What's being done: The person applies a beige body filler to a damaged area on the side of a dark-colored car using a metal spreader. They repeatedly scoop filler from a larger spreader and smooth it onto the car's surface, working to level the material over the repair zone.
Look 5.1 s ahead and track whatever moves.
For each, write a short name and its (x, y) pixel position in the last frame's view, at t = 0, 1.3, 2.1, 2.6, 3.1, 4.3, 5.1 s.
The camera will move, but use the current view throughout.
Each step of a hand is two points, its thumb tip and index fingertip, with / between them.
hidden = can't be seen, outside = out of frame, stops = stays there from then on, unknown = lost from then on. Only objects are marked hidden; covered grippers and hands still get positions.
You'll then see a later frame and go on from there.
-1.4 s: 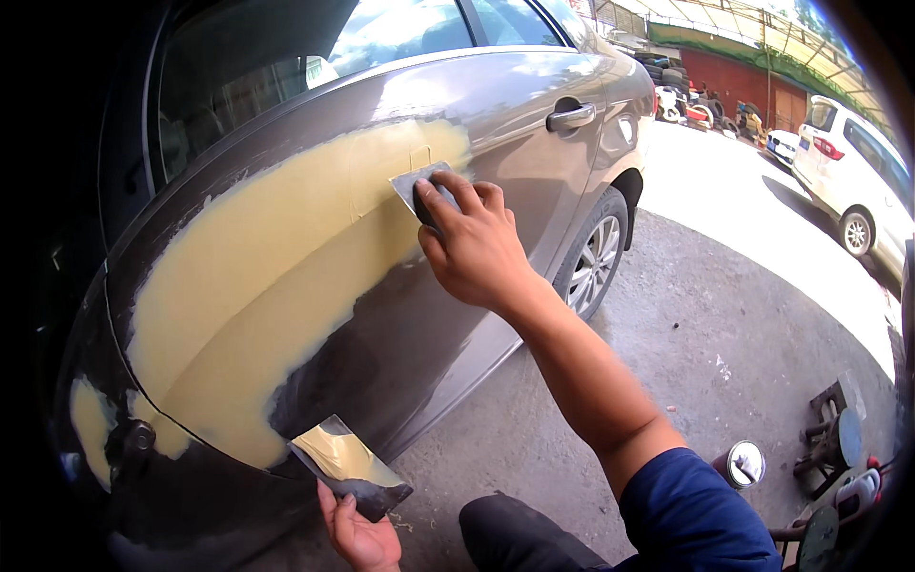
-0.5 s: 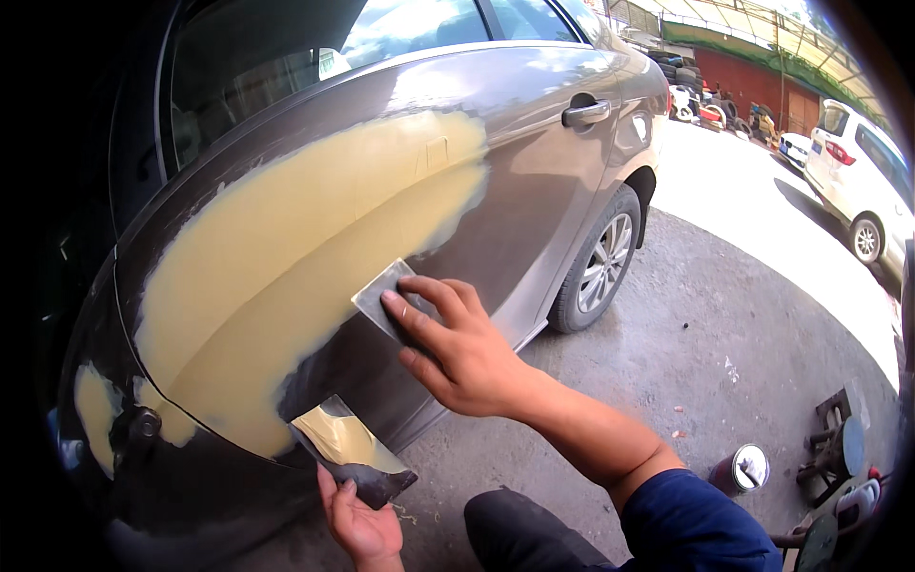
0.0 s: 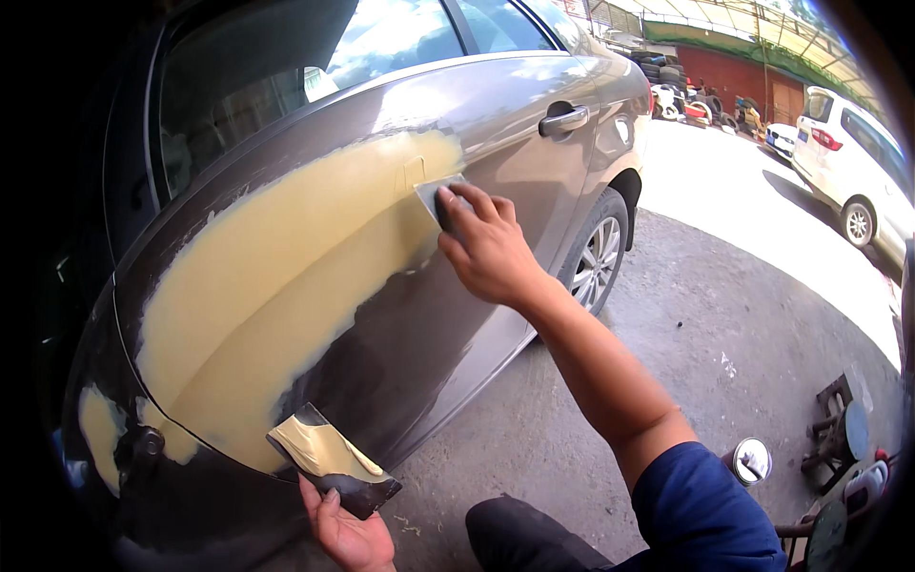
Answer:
small metal spreader: (446, 203) (425, 266) (447, 473) (450, 431) (447, 381) (430, 150) (440, 148)
large metal spreader with beige filler: (333, 460) (354, 463) (342, 444) (414, 447) (402, 460) hidden (369, 471)
left hand: (329, 497)/(303, 451) (348, 496)/(326, 452) (360, 482)/(327, 443) (393, 492)/(387, 467) (397, 485)/(387, 466) unknown
right hand: (446, 242)/(444, 193) (437, 305)/(426, 261) (458, 475)/(440, 454) (462, 430)/(440, 388) (469, 427)/(443, 398) (442, 175)/(434, 143) (453, 169)/(446, 140)

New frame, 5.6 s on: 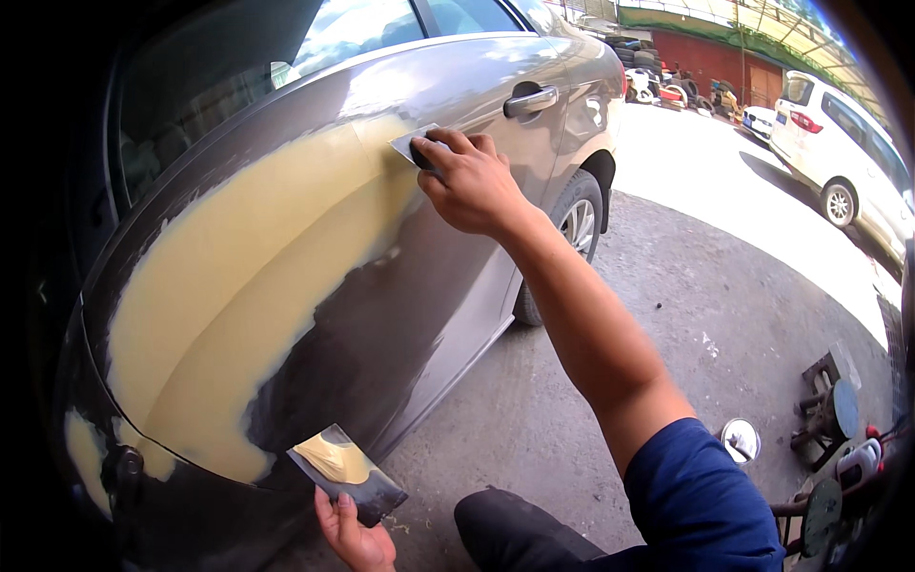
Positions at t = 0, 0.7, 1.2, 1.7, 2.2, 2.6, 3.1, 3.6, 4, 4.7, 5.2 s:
small metal spreader: (419, 149) (381, 442) (405, 135) (379, 179) (423, 125) (403, 200) (407, 192) (385, 464) (440, 451) (366, 499) (316, 520)
large metal spreader with beige filler: (347, 463) (339, 435) (334, 466) (349, 477) (343, 477) (340, 475) (340, 475) (335, 472) (322, 468) (356, 481) (325, 559)
right hand: (427, 177)/(420, 142) (433, 486)/(385, 458) (413, 167)/(410, 122) (385, 220)/(377, 170) (424, 146)/(425, 111) (414, 235)/(405, 192) (413, 220)/(412, 186) (415, 497)/(380, 473) (457, 453)/(432, 431) (373, 490)/(346, 460) (359, 523)/(314, 531)

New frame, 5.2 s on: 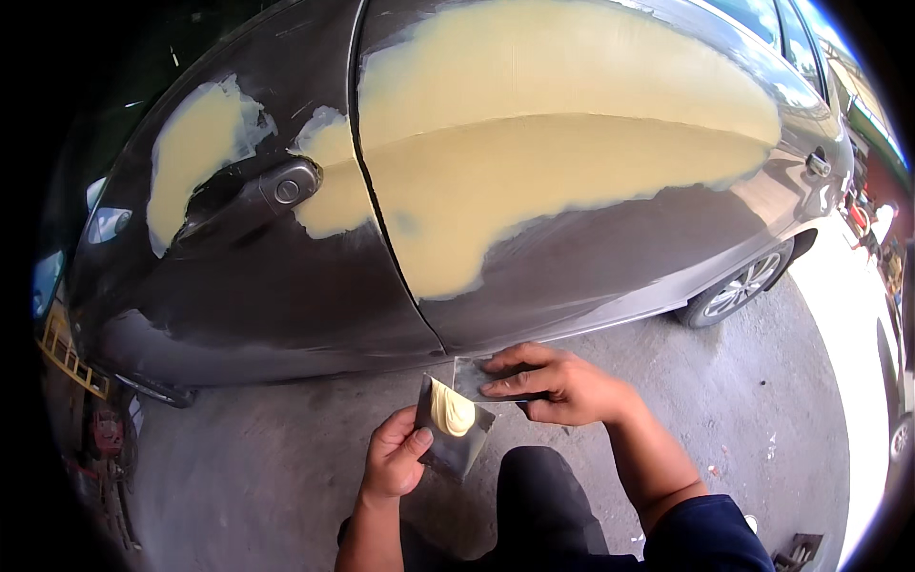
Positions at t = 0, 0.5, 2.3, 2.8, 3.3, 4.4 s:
small metal spreader: (490, 379) (454, 378) (435, 182) (440, 213) (446, 248) (453, 293)
large metal spreader with beige filler: (453, 425) (409, 369) (293, 301) (295, 304) (301, 313) (324, 346)
left hand: (426, 432)/(434, 403) (390, 403)/(397, 356) (279, 330)/(277, 291) (280, 334)/(279, 294) (286, 338)/(287, 303) (310, 370)/(311, 336)
right hand: (533, 405)/(486, 390) (453, 428)/(445, 393) (428, 242)/(408, 179) (435, 273)/(420, 212) (442, 299)/(427, 245) (449, 328)/(435, 288)

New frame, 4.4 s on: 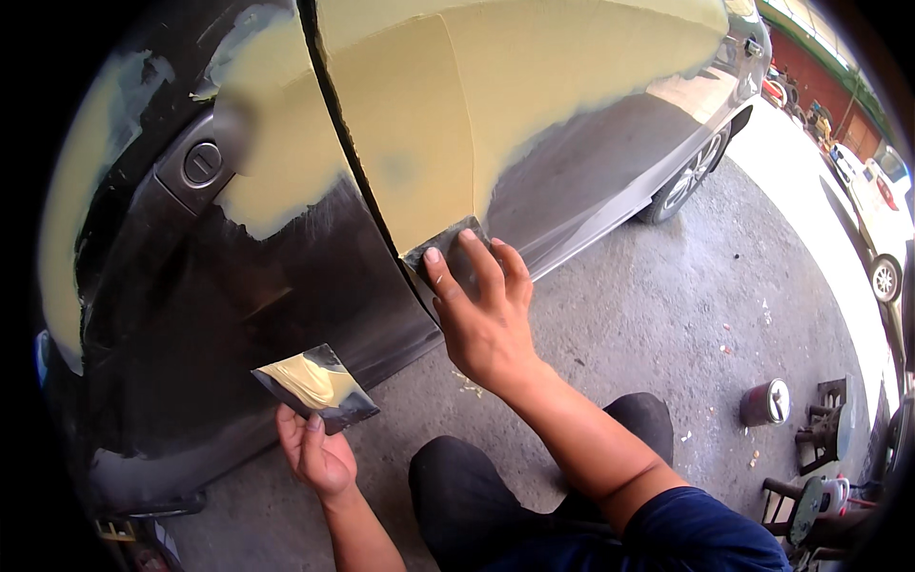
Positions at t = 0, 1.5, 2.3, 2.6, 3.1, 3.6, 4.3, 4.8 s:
small metal spreader: (449, 257) (453, 280) (455, 285) (448, 265) (455, 313) (453, 309) (451, 303) (463, 388)
large metal spreader with beige filler: (316, 388) (358, 404) (358, 406) (361, 406) (374, 403) (354, 410) (359, 418) (367, 402)
left hand: (313, 424)/(294, 383) (352, 436)/(338, 396) (354, 440)/(338, 398) (356, 439)/(343, 401) (369, 436)/(355, 394) (355, 445)/(334, 400) (357, 449)/(342, 408) (363, 435)/(345, 393)
right hand: (456, 301)/(429, 259) (460, 315)/(434, 277) (463, 325)/(429, 292) (452, 312)/(418, 272) (464, 360)/(440, 320) (492, 408)/(470, 355) (484, 326)/(456, 295) (487, 419)/(452, 385)

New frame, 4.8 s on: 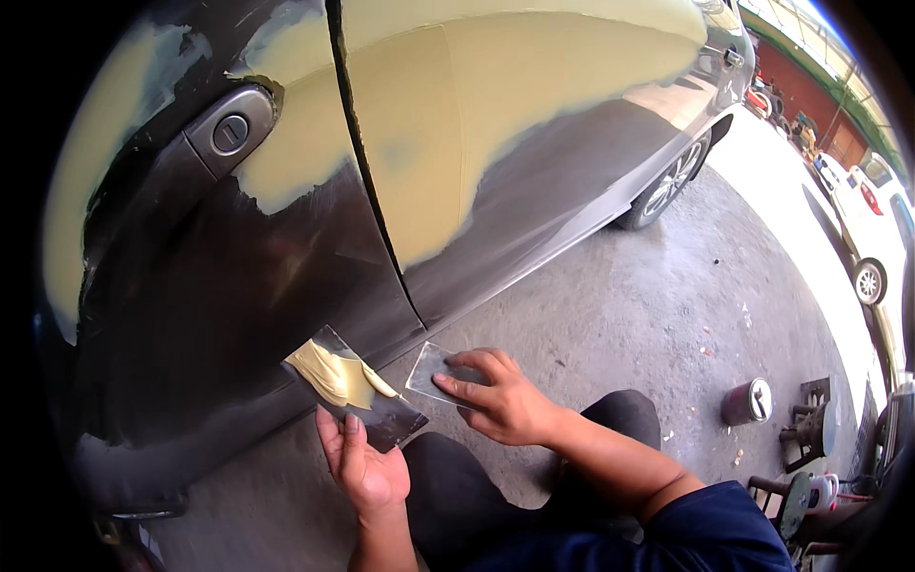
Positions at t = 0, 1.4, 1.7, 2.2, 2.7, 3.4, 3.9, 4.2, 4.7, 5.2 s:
small metal spreader: (446, 376) (504, 375) (471, 381) (474, 380) (484, 313) (509, 85) (486, 66) (480, 65) (476, 73) (482, 68)
large metal spreader with beige filler: (353, 388) (353, 347) (432, 348) (428, 404) (402, 351) (256, 312) stops
left hand: (349, 420)/(331, 380) (359, 401)/(327, 345) (430, 417)/(420, 357) (409, 412)/(415, 368) (390, 385)/(377, 333) (251, 356)/(229, 312) stops
right hand: (470, 407)/(436, 373) (531, 378)/(506, 360) (496, 381)/(485, 350) (526, 409)/(486, 404) (498, 373)/(484, 335) (494, 152)/(501, 73) (472, 142)/(476, 56) (468, 138)/(471, 55) (469, 151)/(466, 63) (471, 146)/(472, 63)

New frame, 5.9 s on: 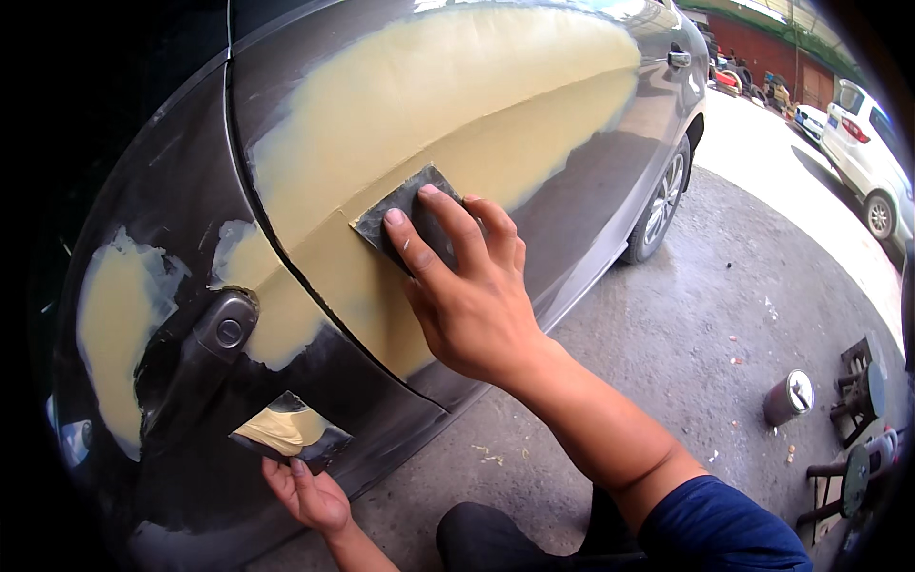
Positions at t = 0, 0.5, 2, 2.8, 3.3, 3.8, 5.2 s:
small metal spreader: (409, 217) (432, 261) (423, 248) (416, 272) (461, 258) (409, 200) (527, 431)
large metal spreader with beige filler: (290, 432) (293, 433) (367, 467) (368, 468) (371, 465) hidden (376, 434)
left hand: (293, 466)/(267, 434) (294, 467)/(270, 434) (367, 503)/(340, 456) stops
right hand: (426, 283)/(393, 222) (453, 313)/(417, 265) (437, 308)/(407, 248) (444, 324)/(405, 273) (471, 317)/(449, 258) (429, 267)/(399, 197) (551, 436)/(521, 406)

